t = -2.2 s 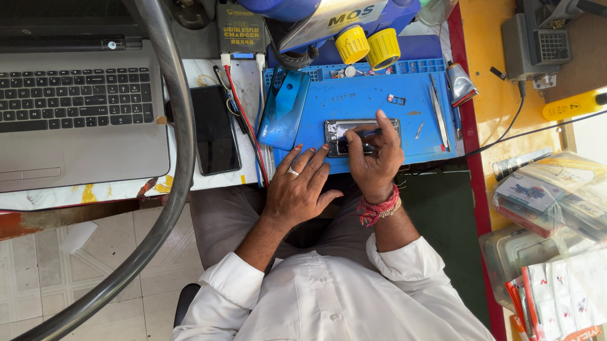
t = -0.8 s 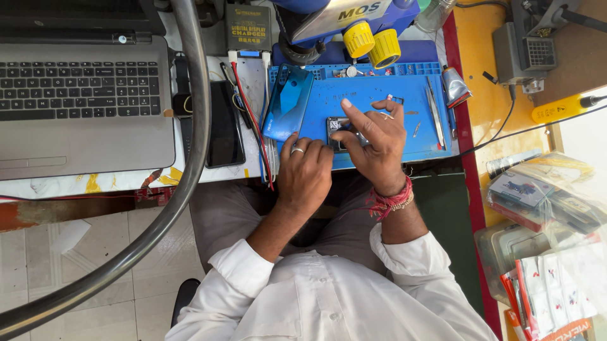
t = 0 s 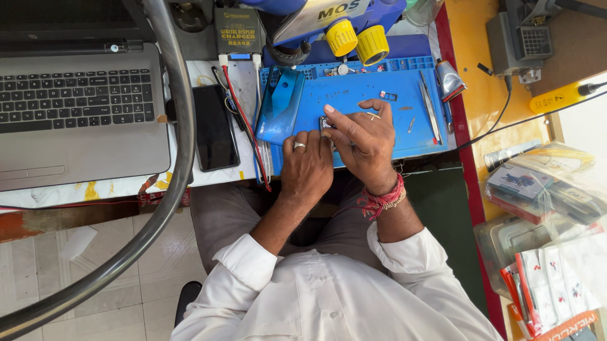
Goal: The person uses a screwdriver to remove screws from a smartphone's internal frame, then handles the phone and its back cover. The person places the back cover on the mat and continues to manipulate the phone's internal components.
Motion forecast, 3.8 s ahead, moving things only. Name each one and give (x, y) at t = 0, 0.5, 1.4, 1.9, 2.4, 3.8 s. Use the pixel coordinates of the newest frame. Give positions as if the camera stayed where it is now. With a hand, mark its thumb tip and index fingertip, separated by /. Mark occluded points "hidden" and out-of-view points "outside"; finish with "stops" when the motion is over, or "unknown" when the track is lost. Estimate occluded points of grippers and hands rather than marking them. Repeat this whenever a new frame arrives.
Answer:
dark blue precision screwdriver: (330, 123) (328, 130) (325, 141) (324, 140) (317, 146) (331, 121)
left hand: (328, 145)/(323, 141) (311, 167)/(306, 171) (323, 147)/(319, 145) (323, 148)/(318, 147) (321, 146)/(317, 140) (300, 188)/(293, 188)

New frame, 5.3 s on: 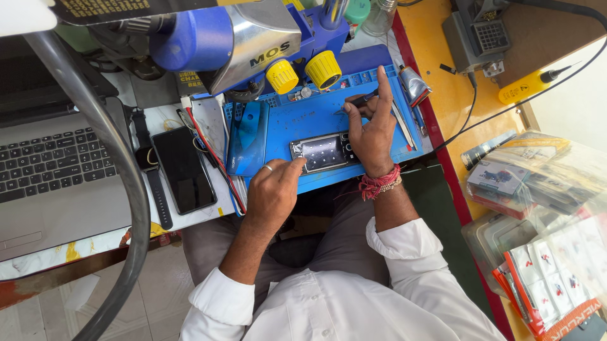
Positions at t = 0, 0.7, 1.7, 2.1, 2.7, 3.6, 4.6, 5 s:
dark blue precision screwdriver: (358, 102) (355, 115) (326, 143) (324, 144) (325, 144) (319, 146) (300, 145) (288, 145)
left hand: (299, 166)/(300, 157) (300, 174)/(315, 161) (279, 200)/(273, 195) (298, 203)/(282, 202) (315, 198)/(297, 178) (319, 201)/(300, 174) stops
right hand: (347, 104)/(384, 69) (343, 116)/(380, 87) (311, 149)/(338, 117) (310, 149)/(337, 118) (310, 150)/(335, 118) (307, 149)/(328, 120) (293, 150)/(292, 119) (290, 149)/(282, 129)

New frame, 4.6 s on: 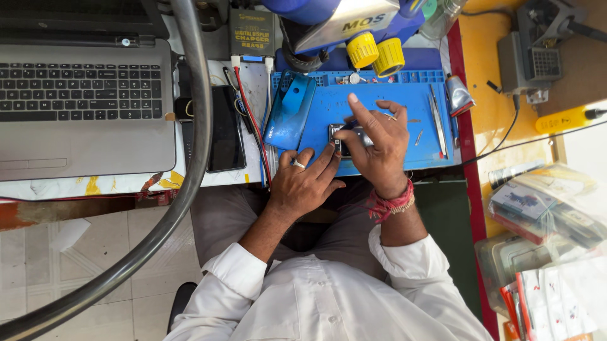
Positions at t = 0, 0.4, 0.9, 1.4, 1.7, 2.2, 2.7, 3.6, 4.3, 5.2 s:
dark blue precision screwdriver: (349, 125) (339, 122) (348, 127) (348, 124) (351, 124) (350, 123) (348, 125) (415, 94) (409, 89) (404, 114)
right hand: (339, 129)/(349, 96) (337, 127)/(340, 103) (346, 126)/(351, 98) (338, 126)/(349, 94) (337, 129)/(355, 95) (339, 126)/(351, 95) (336, 130)/(351, 97) (404, 94)/(455, 67) (398, 89)/(445, 58) (393, 113)/(440, 91)

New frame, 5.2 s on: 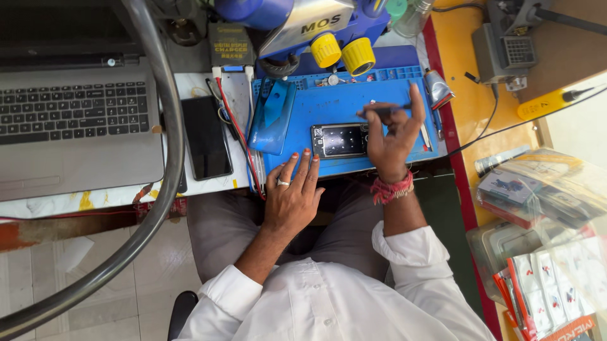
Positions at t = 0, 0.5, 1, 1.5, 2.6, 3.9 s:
dark blue precision screwdriver: (381, 112) (355, 146) (350, 148) (341, 150) (329, 149) (332, 149)
left hand: (323, 190)/(316, 158) (324, 185)/(321, 164) (324, 184)/(321, 165) (323, 179)/(321, 163) stops
right hand: (371, 112)/(413, 87) (341, 152)/(374, 124) (338, 152)/(368, 126) (332, 152)/(345, 129) (325, 148)/(328, 124) (323, 153)/(332, 121)

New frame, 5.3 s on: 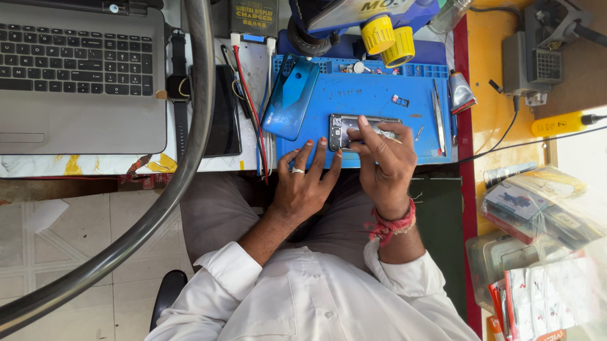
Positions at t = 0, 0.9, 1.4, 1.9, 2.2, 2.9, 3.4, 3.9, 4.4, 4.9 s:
dark blue precision screwdriver: (353, 143) (354, 138) (353, 140) (355, 136) (370, 120) (402, 89) (404, 93) (377, 112) stops
right hand: (350, 141)/(361, 115) (349, 142)/(360, 117) (351, 139)/(363, 115) (346, 142)/(360, 113) (347, 143)/(363, 115) (393, 89)/(438, 61) (392, 92)/(441, 66) (362, 113)/(407, 88) (360, 111)/(402, 87) (358, 112)/(398, 86)

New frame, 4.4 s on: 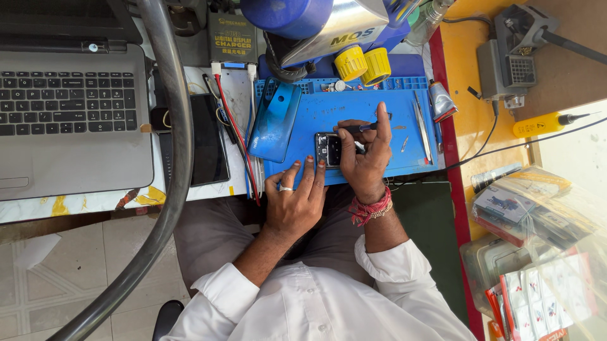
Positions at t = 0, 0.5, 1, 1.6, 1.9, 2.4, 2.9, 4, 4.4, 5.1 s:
dark blue precision screwdriver: (358, 129) (357, 130) (342, 125) (341, 121) (341, 121) (337, 124) (341, 122) (338, 119) (342, 117) (347, 120)
left hand: (324, 185)/(320, 165) (324, 186)/(320, 165) (324, 185)/(319, 164) (324, 185)/(316, 165) (324, 186)/(316, 165) (324, 186)/(316, 164) (325, 185)/(315, 166) (323, 159)/(319, 161) (322, 161)/(319, 158) (317, 158)/(316, 154)
right hand: (344, 129)/(382, 105) (342, 130)/(378, 105) (341, 126)/(347, 99) (335, 124)/(347, 92) (332, 126)/(345, 92) (334, 126)/(343, 94) (331, 125)/(345, 93) (332, 119)/(341, 92) (336, 115)/(347, 84) (345, 119)/(360, 93)

